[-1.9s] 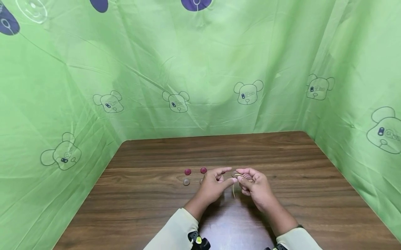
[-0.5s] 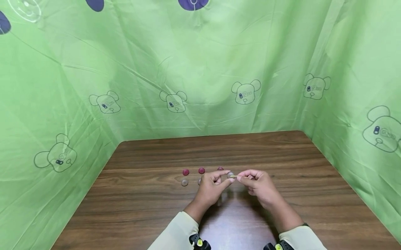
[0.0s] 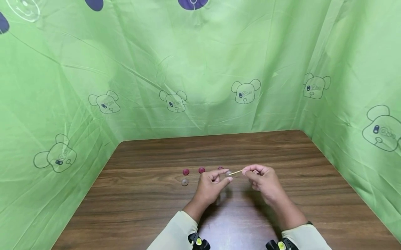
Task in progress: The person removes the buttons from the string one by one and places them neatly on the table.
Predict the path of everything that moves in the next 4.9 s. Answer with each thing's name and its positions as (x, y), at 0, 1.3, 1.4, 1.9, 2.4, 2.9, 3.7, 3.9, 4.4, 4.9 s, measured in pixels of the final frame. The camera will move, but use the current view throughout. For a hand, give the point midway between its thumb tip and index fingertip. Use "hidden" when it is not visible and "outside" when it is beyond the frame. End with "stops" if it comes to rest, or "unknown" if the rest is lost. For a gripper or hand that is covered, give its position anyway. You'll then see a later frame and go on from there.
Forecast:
yellow string: (240, 171) (251, 169) (254, 168) (263, 167) (266, 169) (265, 171) (263, 173) stops
gray button: (228, 173) (226, 175) (226, 175) (223, 174) (223, 176) (222, 177) (222, 178) stops
left hand: (231, 176) (227, 177) (227, 176) (224, 175) (224, 178) (223, 179) (223, 180) (223, 180) (224, 181) (224, 185)
right hand: (243, 174) (258, 169) (260, 168) (268, 168) (271, 170) (269, 172) (266, 175) stops

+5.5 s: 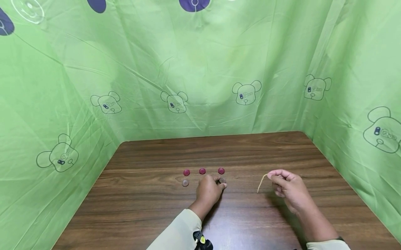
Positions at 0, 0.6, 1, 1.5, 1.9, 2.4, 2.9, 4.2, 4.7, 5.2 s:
yellow string: (265, 175) (261, 177) (259, 177) (260, 181) (256, 183) (249, 187) (240, 188) (237, 192) (236, 195) (233, 194)
left hand: (224, 184) (224, 188) (218, 184) (207, 184) (204, 185) (205, 184) (207, 183) (221, 190) (224, 193) (227, 199)
right hand: (268, 177) (267, 178) (263, 179) (261, 177) (256, 178) (247, 179) (236, 182) (231, 192) stops

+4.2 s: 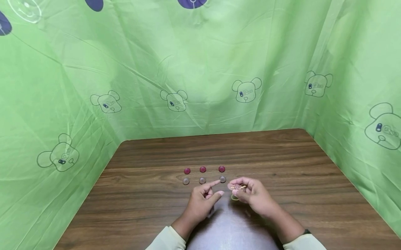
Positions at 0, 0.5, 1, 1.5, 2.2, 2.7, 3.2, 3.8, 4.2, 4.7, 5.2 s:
light pink button: hidden (234, 201) (233, 200) (231, 199) (230, 198) (227, 196) (227, 195) (225, 193) (222, 194) (219, 194) (216, 193)
left hand: (222, 189) (224, 192) (227, 197) (233, 201) (230, 204) (228, 198) (227, 198) (225, 197) (223, 197) (221, 196) (217, 196)

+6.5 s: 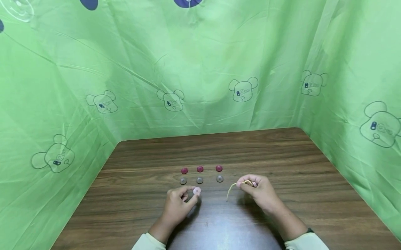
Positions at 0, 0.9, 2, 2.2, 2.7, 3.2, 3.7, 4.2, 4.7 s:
light pink button: (197, 191) (182, 188) (183, 190) (182, 191) (181, 193) stops
left hand: (197, 194) (180, 191) (183, 191) (182, 192) (181, 195) (182, 196) (182, 196) (182, 195) (181, 192)

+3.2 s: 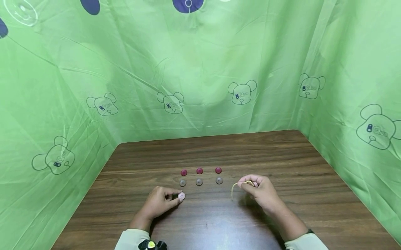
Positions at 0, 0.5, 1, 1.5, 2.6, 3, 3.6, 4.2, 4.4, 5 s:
left hand: (182, 198) (181, 197) (181, 197) (181, 194) (190, 191) (198, 193) (208, 193) (223, 187) (225, 186) (234, 187)

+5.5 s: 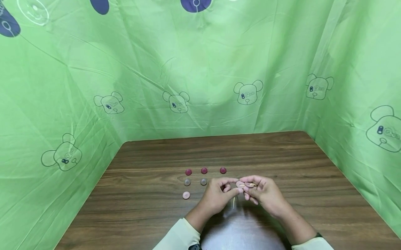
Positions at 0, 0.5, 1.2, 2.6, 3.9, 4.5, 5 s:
light pink button: (240, 184) (239, 184) (238, 184) (229, 182) (216, 185) (211, 186) (206, 186)
left hand: (241, 187) (240, 187) (240, 187) (231, 184) (216, 187) (211, 189) (206, 189)
right hand: (240, 188) (240, 188) (245, 188) (245, 187) (246, 186) (252, 182) (254, 180)

